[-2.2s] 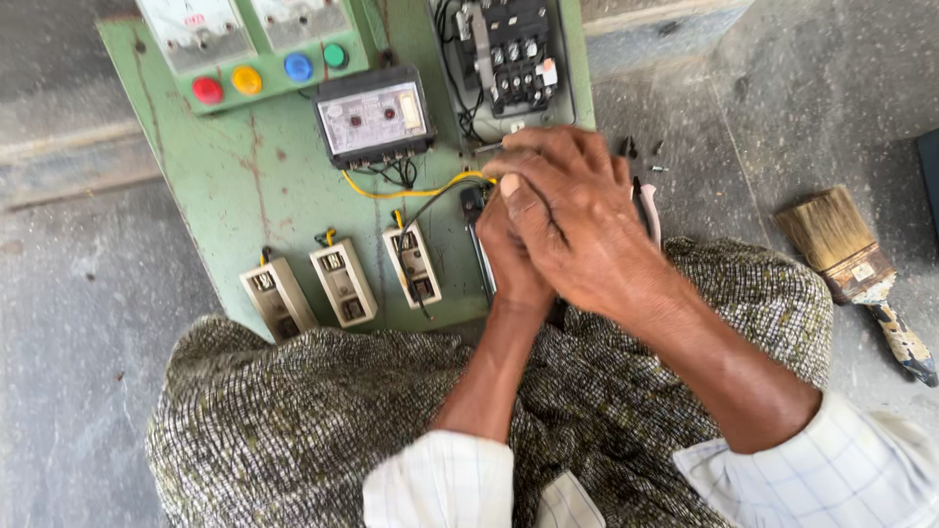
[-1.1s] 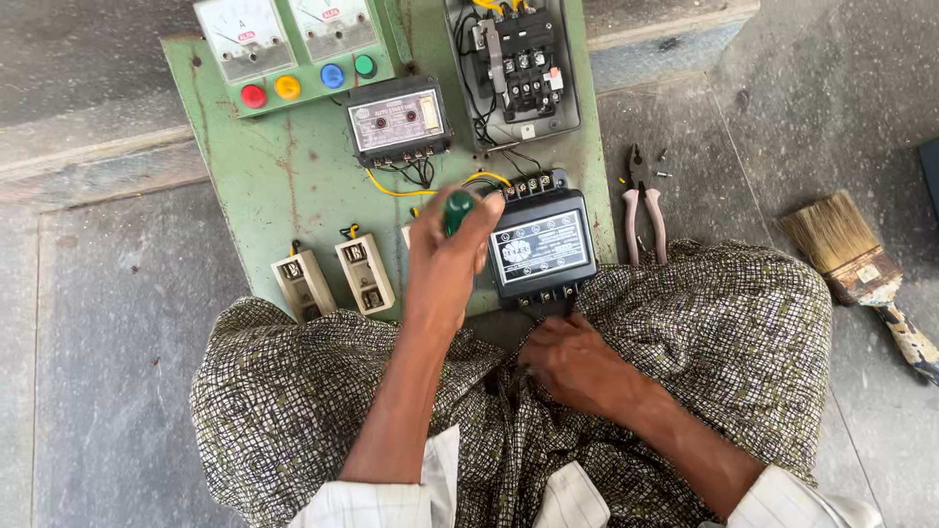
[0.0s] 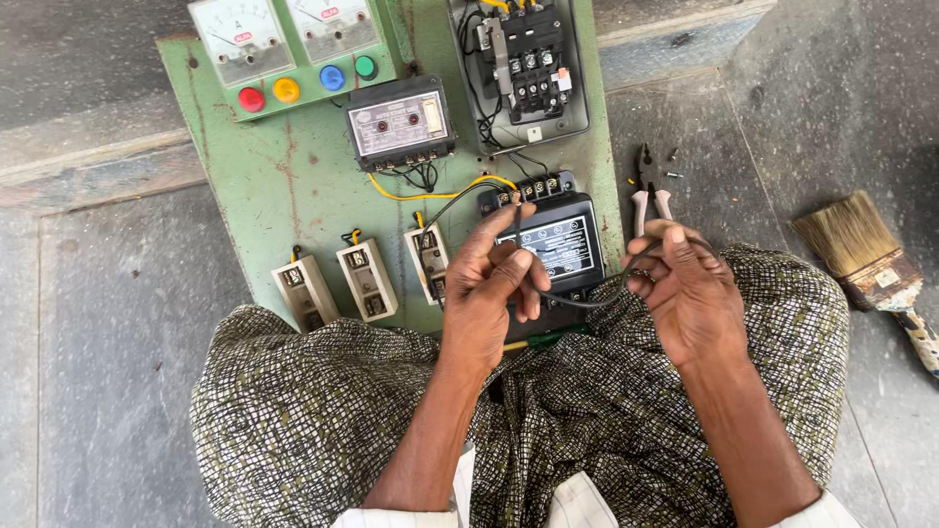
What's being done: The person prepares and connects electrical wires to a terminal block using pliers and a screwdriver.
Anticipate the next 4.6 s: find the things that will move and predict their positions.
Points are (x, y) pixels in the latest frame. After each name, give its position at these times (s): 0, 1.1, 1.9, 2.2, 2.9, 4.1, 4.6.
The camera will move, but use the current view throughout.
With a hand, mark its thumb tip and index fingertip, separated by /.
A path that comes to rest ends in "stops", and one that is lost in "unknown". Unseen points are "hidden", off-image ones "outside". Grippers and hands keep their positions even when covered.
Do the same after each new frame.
pink-handled pliers: (650, 194) (650, 194) (650, 194) (650, 194) (702, 172) (615, 296) (595, 345)
black wire with stripped ends: (580, 304) (530, 256) (570, 281) (471, 253) (543, 261) (568, 294) (435, 288)
left hand: (523, 254)/(525, 210) (535, 258)/(543, 255) (540, 299)/(560, 279) (558, 290)/(569, 264) (542, 274)/(547, 264) (573, 300)/(588, 291) (565, 329)/(565, 295)
right hand: (674, 233)/(652, 234) (613, 274)/(635, 221) (586, 276)/(583, 311) (638, 198)/(683, 182) (692, 201)/(679, 174) (631, 316)/(639, 252) (577, 420)/(559, 366)

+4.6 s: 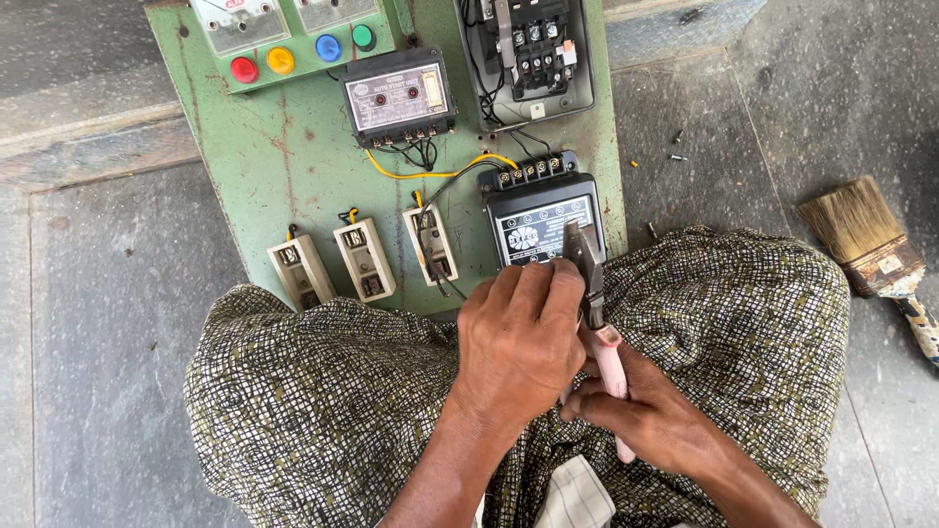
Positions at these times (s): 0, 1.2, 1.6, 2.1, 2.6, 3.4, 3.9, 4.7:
pink-handled pliers: (597, 326) (602, 365) (587, 356) (576, 288) (579, 303) (583, 332) (622, 322) (630, 406)
black wire with stripped ends: (437, 267) hidden (505, 274) (416, 117) (435, 161) (476, 254) (542, 308) (564, 318)
left hand: (567, 308)/(568, 273) (589, 316)/(574, 295) (468, 261)/(510, 269) (397, 141)/(419, 156) (356, 120)/(385, 116) (388, 151)/(423, 168) (507, 328)/(528, 304) (520, 342)/(551, 309)
right hand: (578, 402)/(560, 349) (631, 286)/(571, 324) (596, 293)/(566, 269) (454, 257)/(489, 270) (541, 298)/(551, 315) (537, 291)/(541, 277) (553, 312)/(553, 305) (583, 328)/(581, 353)

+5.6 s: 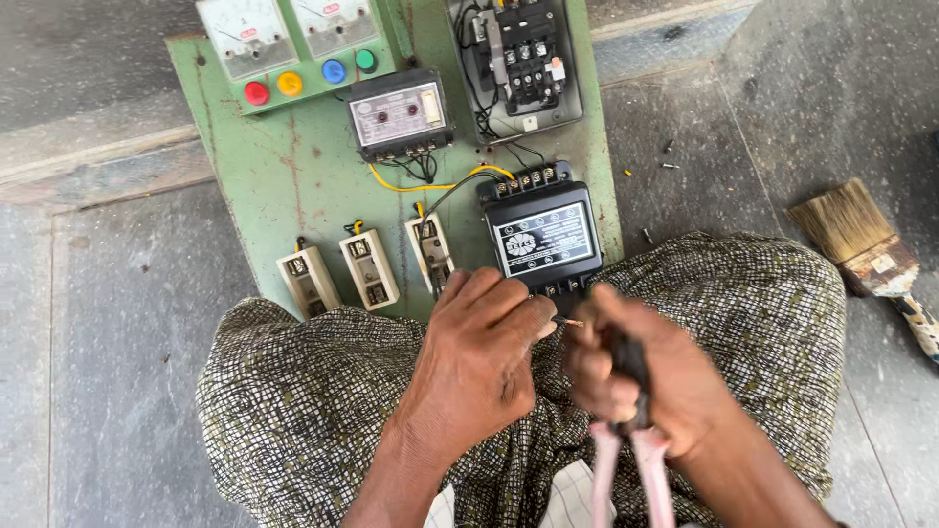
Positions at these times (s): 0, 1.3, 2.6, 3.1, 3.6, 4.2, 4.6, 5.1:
pink-handled pliers: (628, 422) (637, 340) (641, 431) (649, 346) (643, 349) (658, 389) (640, 354) (664, 367)
black wire with stripped ends: (559, 320) (545, 297) hidden (548, 300) (555, 302) (551, 305) (558, 306) (525, 282)
left hand: (517, 343)/(542, 313) (494, 327)/(530, 295) (513, 341)/(555, 319) (497, 324)/(532, 300) (506, 328)/(543, 294) (494, 330)/(534, 298) (505, 324)/(541, 302) (475, 297)/(513, 275)
right hand: (609, 289)/(598, 340) (676, 387)/(672, 318) (635, 464)/(619, 400) (670, 399)/(671, 307) (672, 389)/(677, 312) (669, 463)/(653, 393) (658, 401)/(667, 304) (666, 405)/(622, 384)

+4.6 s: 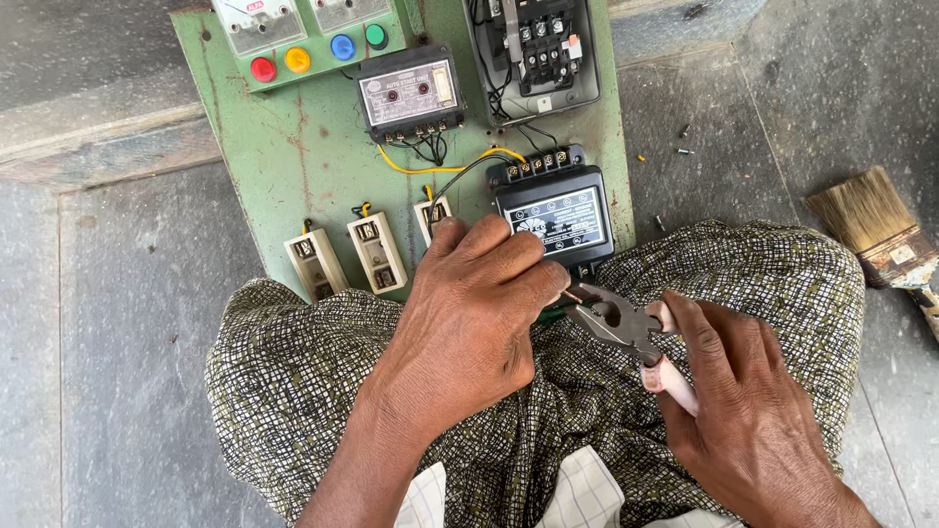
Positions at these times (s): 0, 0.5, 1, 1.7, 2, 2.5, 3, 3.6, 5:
green-handled screwdriver: (546, 315) (546, 315) (546, 315) (546, 315) (546, 315) (595, 243) (596, 240) (594, 242) (636, 127)
pink-handled pliers: (650, 345) (676, 358) (665, 164) (669, 146) stops
black wire with stripped ends: (568, 295) (534, 269) (506, 241) (453, 214) (437, 207) (433, 198) stops
left hand: (513, 312)/(550, 290) (482, 284)/(521, 262) (468, 271)/(491, 230) (484, 178)/(503, 153) (508, 158)/(514, 144) (512, 162)/(514, 144) (509, 161)/(513, 147) (517, 159)/(519, 148) (513, 161)/(520, 153)
right hand: (666, 392)/(679, 294) (674, 397)/(629, 375) (651, 195)/(692, 170) (562, 325)/(548, 309) (557, 322)/(544, 309) (579, 290)/(579, 272) (581, 294)/(580, 269) (587, 292)/(581, 273) (618, 201)/(639, 184)

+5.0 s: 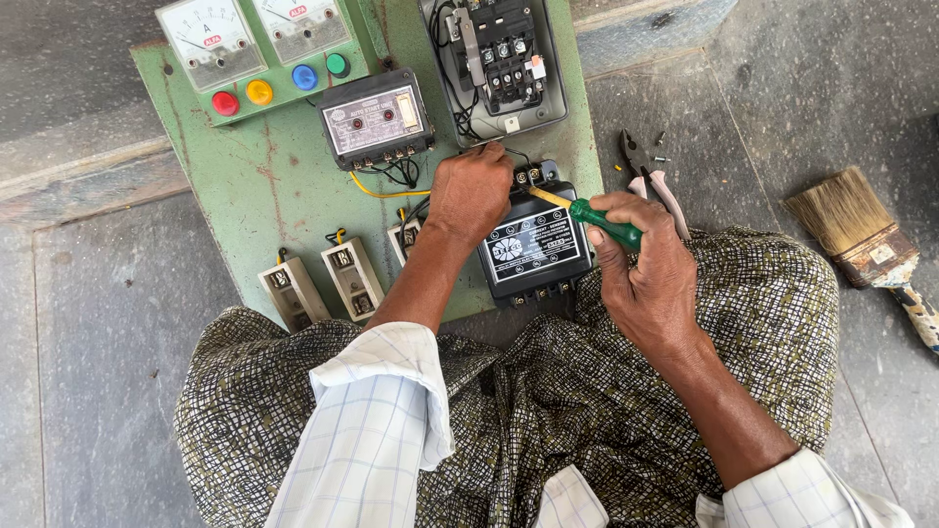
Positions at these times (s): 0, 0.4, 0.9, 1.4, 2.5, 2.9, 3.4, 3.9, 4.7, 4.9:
green-handled screwdriver: (577, 208) (576, 208) (571, 208) (534, 202) (526, 203) (532, 209) (538, 203) (528, 203) (526, 204) hidden
black wire with stripped ends: (409, 221) (409, 222) (409, 223) (409, 222) (413, 219) (454, 267) (453, 270) (454, 269) (400, 220) (443, 228)
left hand: (492, 186)/(498, 178) (493, 189)/(497, 179) (494, 192)/(499, 181) (499, 201)/(498, 183) (500, 184)/(503, 177) (492, 198)/(501, 189) (490, 208)/(508, 188) (492, 215)/(512, 189) (502, 213)/(515, 166) (561, 218)/(526, 168)
right hand: (593, 234)/(613, 217) (592, 230)/(612, 211) (590, 233)/(607, 212) (551, 230)/(541, 196) (538, 216)/(541, 188) (558, 218)/(557, 187) (561, 210)/(570, 175) (549, 205)/(552, 177) (527, 211)/(554, 183) (522, 215)/(530, 174)

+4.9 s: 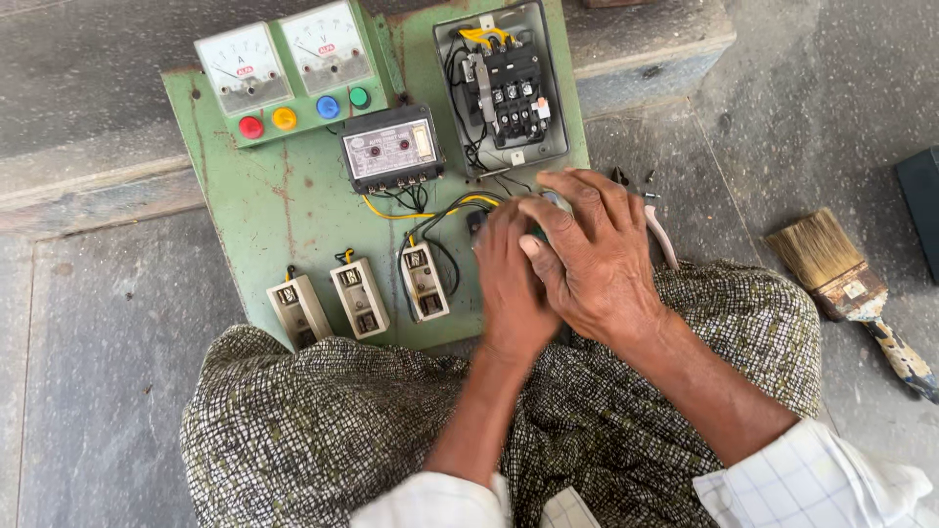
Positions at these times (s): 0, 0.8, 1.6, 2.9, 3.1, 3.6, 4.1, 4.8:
green-handled screwdriver: hidden hidden hidden hidden hidden (723, 179) (652, 221) (674, 256)
thin black wire: (405, 242) (405, 242) (405, 242) (405, 242) (405, 242) (405, 242) (447, 218) (440, 232)
left hand: (561, 244)/(531, 198) (579, 220)/(569, 194) (568, 216)/(554, 201) (571, 247)/(560, 228) (564, 247)/(559, 225) (460, 241)/(431, 189) (431, 238)/(426, 222) (442, 275)/(440, 248)
right hand: (529, 241)/(537, 203) (535, 216)/(530, 173) (524, 223)/(524, 173) (522, 224)/(535, 168) (519, 231)/(531, 173) (760, 175)/(761, 162) (667, 234)/(668, 221) (484, 254)/(467, 210)

